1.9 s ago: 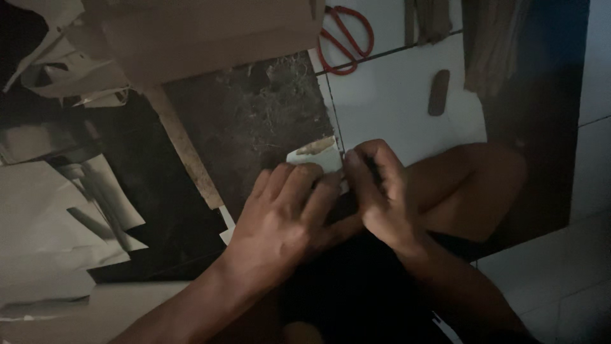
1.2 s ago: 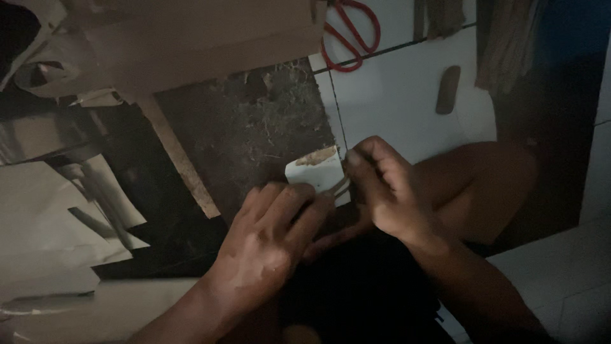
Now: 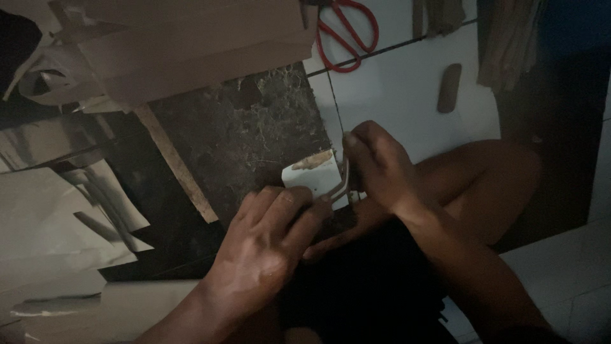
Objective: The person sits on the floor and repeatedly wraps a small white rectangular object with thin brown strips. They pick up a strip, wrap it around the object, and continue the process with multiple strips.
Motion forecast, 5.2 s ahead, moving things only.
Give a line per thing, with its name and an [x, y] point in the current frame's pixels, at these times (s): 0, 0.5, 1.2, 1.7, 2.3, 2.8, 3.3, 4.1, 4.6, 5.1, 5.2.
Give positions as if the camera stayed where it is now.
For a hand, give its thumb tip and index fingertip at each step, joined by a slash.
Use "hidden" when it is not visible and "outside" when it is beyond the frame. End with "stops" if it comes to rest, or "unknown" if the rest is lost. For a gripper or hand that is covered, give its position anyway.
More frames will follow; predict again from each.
thin brown strip: [338, 191] [341, 187] [340, 180] [337, 171] [339, 164] [441, 65] outside hidden hidden hidden hidden
thin brown strip: hidden hidden hidden hidden hidden hidden [192, 31] [301, 186] [265, 215] stops
left hand: [303, 225]/[321, 205] [306, 226]/[322, 204] [327, 232]/[323, 206] [335, 233]/[324, 207] [324, 228]/[332, 201] [286, 250]/[314, 203] [185, 138]/[171, 78] [241, 228]/[269, 183] [297, 233]/[314, 190] [294, 234]/[317, 206] [297, 233]/[316, 207]
right hand: [349, 135]/[346, 145] [343, 130]/[344, 144] [339, 125]/[340, 136] [333, 118]/[335, 129] [340, 116]/[342, 130] [512, 53]/[505, 52] [436, 32]/[444, 14] [398, 142]/[395, 126] [353, 186]/[335, 175] [352, 196]/[342, 191] [354, 200]/[345, 194]

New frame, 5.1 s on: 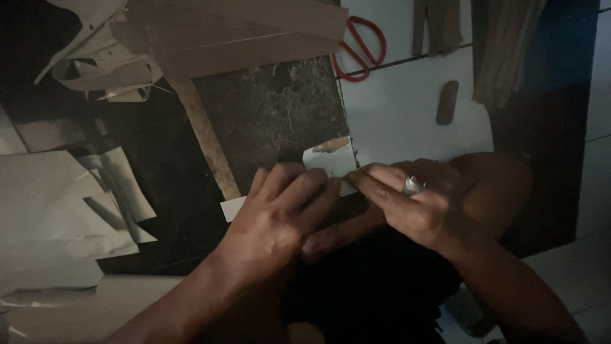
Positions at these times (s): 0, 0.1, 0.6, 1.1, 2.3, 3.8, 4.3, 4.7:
thin brown strip: [286, 196] [287, 197] [347, 172] [346, 175] [357, 168] hidden hidden hidden
thin brown strip: hidden hidden hidden hidden hidden [291, 194] [290, 197] [354, 181]
left hand: [311, 215]/[335, 186] [313, 214]/[332, 188] [362, 219]/[345, 183] [340, 219]/[340, 193] [333, 212]/[345, 193] [317, 209]/[338, 172] [320, 211]/[341, 186] [341, 212]/[344, 188]
right hand: [365, 180]/[357, 174] [366, 185]/[359, 178] [361, 156]/[356, 162] [361, 151]/[357, 161] [364, 120]/[363, 135] [369, 181]/[358, 164] [368, 183]/[361, 176] [382, 172]/[370, 163]

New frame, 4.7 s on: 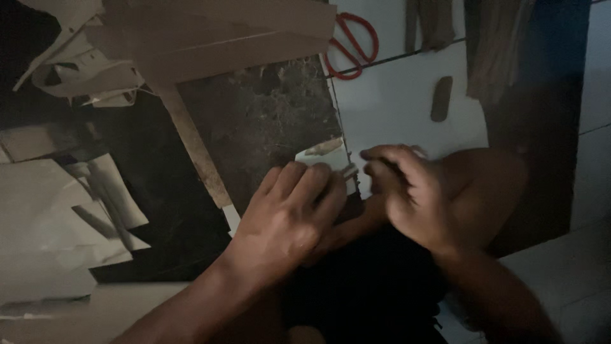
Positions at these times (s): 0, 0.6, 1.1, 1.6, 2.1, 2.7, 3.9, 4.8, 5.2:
thin brown strip: [346, 174] [343, 174] [344, 174] [346, 178] [349, 176] [349, 171] [349, 157] [424, 28] hidden
thin brown strip: hidden hidden hidden hidden hidden hidden hidden [244, 33] outside
left hand: [334, 205]/[336, 181] [338, 224]/[336, 182] [326, 204]/[336, 184] [326, 203]/[334, 188] [324, 203]/[331, 188] [325, 202]/[331, 190] [334, 204]/[346, 185] [236, 90]/[243, 38] [234, 69]/[257, 27]
right hand: [374, 164]/[362, 155] [356, 153]/[351, 164] [355, 148]/[350, 159] [354, 140]/[349, 154] [352, 130]/[348, 146] [348, 126]/[346, 141] [349, 118]/[350, 133] [414, 59]/[416, 53] [417, 84]/[417, 81]

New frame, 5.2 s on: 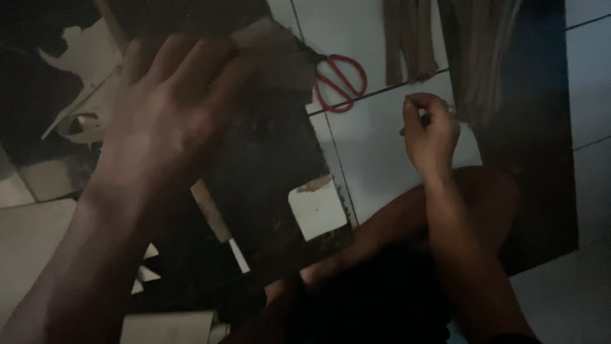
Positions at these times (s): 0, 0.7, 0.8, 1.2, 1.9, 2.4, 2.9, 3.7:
thin brown strip: [239, 46] [279, 216] [278, 219] [277, 223] [337, 201] [336, 202] [339, 200] [343, 193]
left hand: [225, 106]/[243, 70] [292, 235]/[304, 189] [302, 229]/[319, 190] [305, 241]/[324, 209] [346, 248]/[328, 214] [323, 240]/[328, 216] [323, 241]/[329, 215] [318, 238]/[329, 221]
right hand: [407, 102]/[408, 99] [346, 203]/[342, 183] [349, 203]/[341, 187] [353, 203]/[346, 199] [345, 183]/[342, 191] [351, 177]/[347, 186] [351, 166]/[348, 178] [356, 150]/[355, 163]

